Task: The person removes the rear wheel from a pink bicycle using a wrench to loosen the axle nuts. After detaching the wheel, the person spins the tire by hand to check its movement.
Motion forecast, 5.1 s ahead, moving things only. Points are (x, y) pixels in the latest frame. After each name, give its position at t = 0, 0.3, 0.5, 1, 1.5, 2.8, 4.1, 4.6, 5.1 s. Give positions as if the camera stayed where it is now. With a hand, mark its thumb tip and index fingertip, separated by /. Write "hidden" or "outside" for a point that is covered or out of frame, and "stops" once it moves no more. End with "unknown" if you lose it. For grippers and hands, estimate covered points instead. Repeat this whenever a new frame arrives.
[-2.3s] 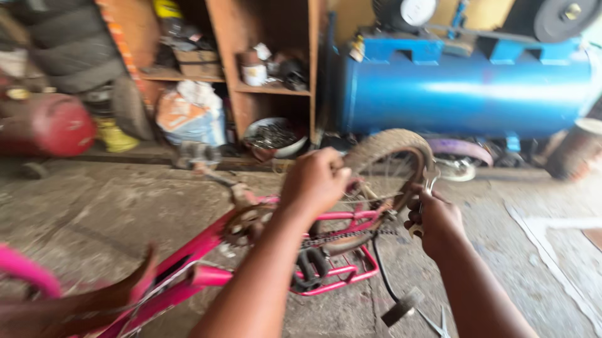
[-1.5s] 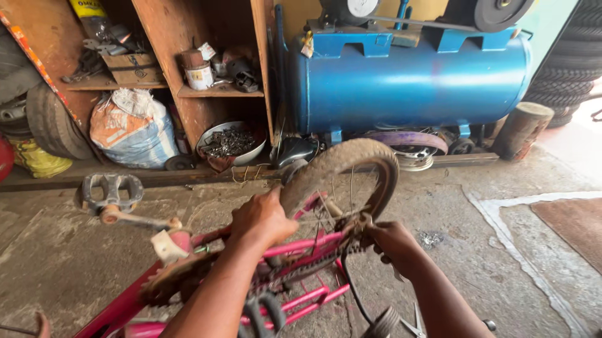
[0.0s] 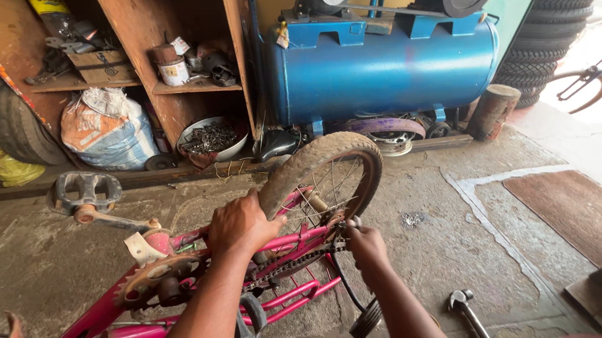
steel wrench: (357, 228) (360, 238) (357, 230) (355, 258) (357, 259) (355, 270) (356, 267) (361, 267) (361, 282)
right hand: (350, 222)/(343, 240) (349, 225)/(342, 243) (344, 228)/(341, 235) (349, 229)/(340, 242) (344, 231)/(337, 244) (346, 227)/(337, 242) (344, 230)/(339, 238) (343, 233)/(347, 228) (354, 227)/(345, 240)

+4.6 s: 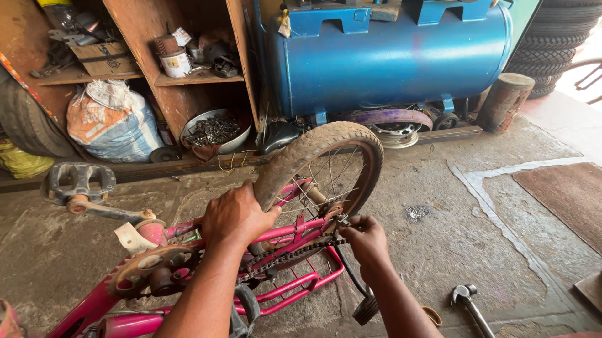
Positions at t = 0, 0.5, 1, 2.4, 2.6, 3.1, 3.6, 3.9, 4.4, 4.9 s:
steel wrench: (362, 261) (362, 275) (361, 274) (362, 267) (350, 269) (363, 273) (358, 272) (360, 274) (363, 273) (363, 278)
right hand: (344, 227)/(348, 222) (355, 220)/(346, 233) (352, 222)/(339, 237) (345, 230)/(350, 227) (341, 230)/(341, 221) (357, 224)/(347, 236) (350, 222)/(342, 229) (355, 220)/(346, 235) (348, 223)/(346, 229) (358, 221)/(344, 239)

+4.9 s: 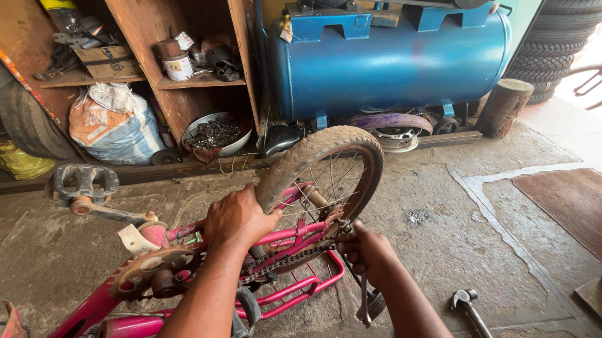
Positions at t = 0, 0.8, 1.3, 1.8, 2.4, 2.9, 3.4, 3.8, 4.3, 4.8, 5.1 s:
pink bicycle: (248, 254) (249, 255) (250, 256) (248, 255) (251, 256) (232, 256) (230, 250) (231, 258) (273, 299) (297, 286) (305, 282)
steel wrench: (363, 282) (362, 266) (362, 271) (371, 261) (382, 248) (338, 192) (303, 143) (318, 166) (396, 165) (382, 190) (377, 209)
training wheel with black bracket: (372, 304) (369, 307) (360, 305) (313, 320) (313, 320) (313, 320) (313, 320) (313, 320) (313, 320) hidden hidden
left hand: (279, 215)/(253, 199) (281, 214)/(252, 199) (282, 213)/(255, 197) (280, 213)/(255, 199) (284, 212)/(253, 198) (326, 207)/(312, 206) (294, 198)/(258, 170) (281, 222)/(263, 210) (340, 261)/(317, 236) (343, 279)/(333, 263) (359, 291)/(343, 252)
right hand: (358, 225)/(344, 242) (334, 230)/(346, 225) (334, 225)/(343, 219) (370, 242)/(373, 223) (381, 197)/(380, 199) (390, 115)/(379, 114) (302, 150)/(299, 142) (314, 173)/(306, 159) (392, 182)/(394, 192) (392, 199)/(390, 195) (390, 205)/(398, 207)

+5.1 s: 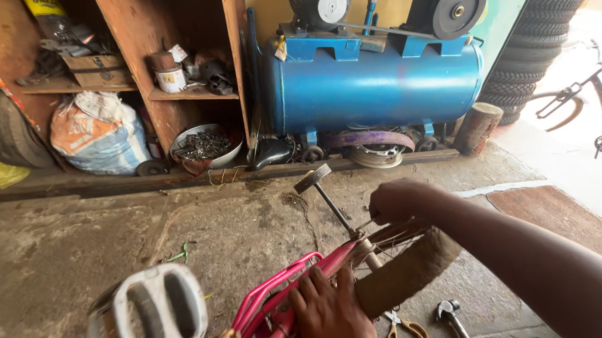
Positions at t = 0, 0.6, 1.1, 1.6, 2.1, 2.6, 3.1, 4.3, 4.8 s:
pink bicycle: (301, 296) (322, 292) (326, 293) (319, 292) (315, 291) (314, 294) (313, 296) (226, 225) (242, 214)
steel wrench: (369, 223) (380, 236) (365, 229) (290, 213) (372, 228) (381, 226) (291, 237) hidden hidden
left hand: (354, 303)/(338, 265) (361, 300)/(331, 283) (368, 304)/(324, 292) (355, 299)/(350, 293) (372, 306)/(354, 284) (371, 323)/(350, 287) (363, 289)/(333, 276) (240, 195)/(211, 186) (233, 195)/(208, 188)
right hand: (380, 219)/(388, 221) (388, 247)/(392, 239) (361, 209)/(368, 203) (311, 212)/(300, 198) (385, 230)/(393, 229) (392, 224)/(383, 220) (354, 234)/(340, 224) (347, 250)/(350, 246) (307, 248)/(302, 237)

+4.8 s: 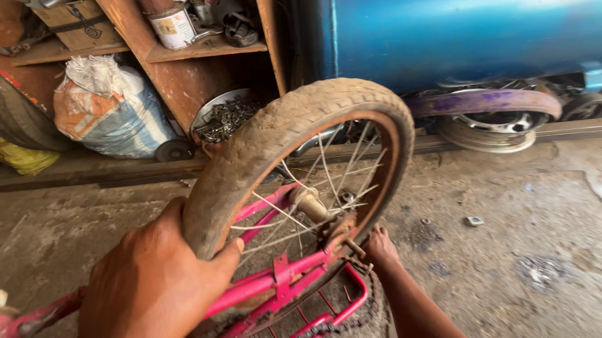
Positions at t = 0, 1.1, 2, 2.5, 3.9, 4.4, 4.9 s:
pink bicycle: (254, 272) (238, 337) outside outside outside outside outside
steel wrench: hidden outside (465, 272) (460, 261) (424, 301) (407, 281) (418, 282)
left hand: (236, 242)/(199, 221) (333, 296)/(291, 244) outside outside outside outside outside
right hand: (364, 261)/(359, 244) (601, 82)/(578, 92) (482, 261)/(488, 244) (482, 242)/(488, 242) (453, 249)/(436, 244) (437, 293)/(416, 279) (429, 266)/(412, 258)

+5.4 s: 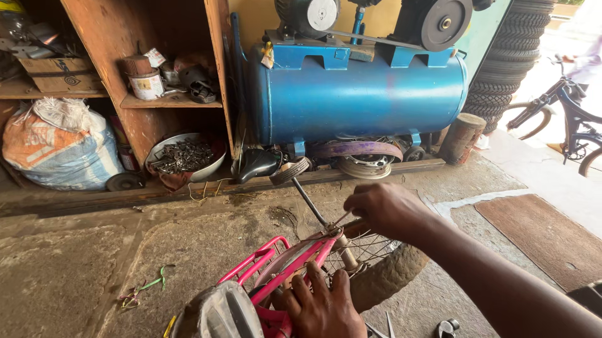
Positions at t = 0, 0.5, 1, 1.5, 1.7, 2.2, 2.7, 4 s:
pink bicycle: (296, 280) (289, 289) (285, 287) (288, 284) (284, 293) (249, 326) (249, 317) (289, 307)
steel wrench: (341, 219) (345, 255) (354, 270) (351, 255) (345, 199) (335, 240) (322, 244) (337, 233)
left hand: (342, 298)/(337, 276) (341, 289)/(333, 288) (344, 301)/(333, 283) (337, 293)/(328, 286) (340, 295)/(327, 279) outside/(300, 274) (326, 332)/(298, 279) (327, 306)/(325, 308)
right hand: (345, 219)/(347, 214) (350, 225)/(343, 227) (339, 263)/(335, 259) (339, 223)/(336, 221) (336, 171)/(335, 159) (350, 228)/(340, 235) (326, 233)/(330, 232) (339, 214)/(350, 216)

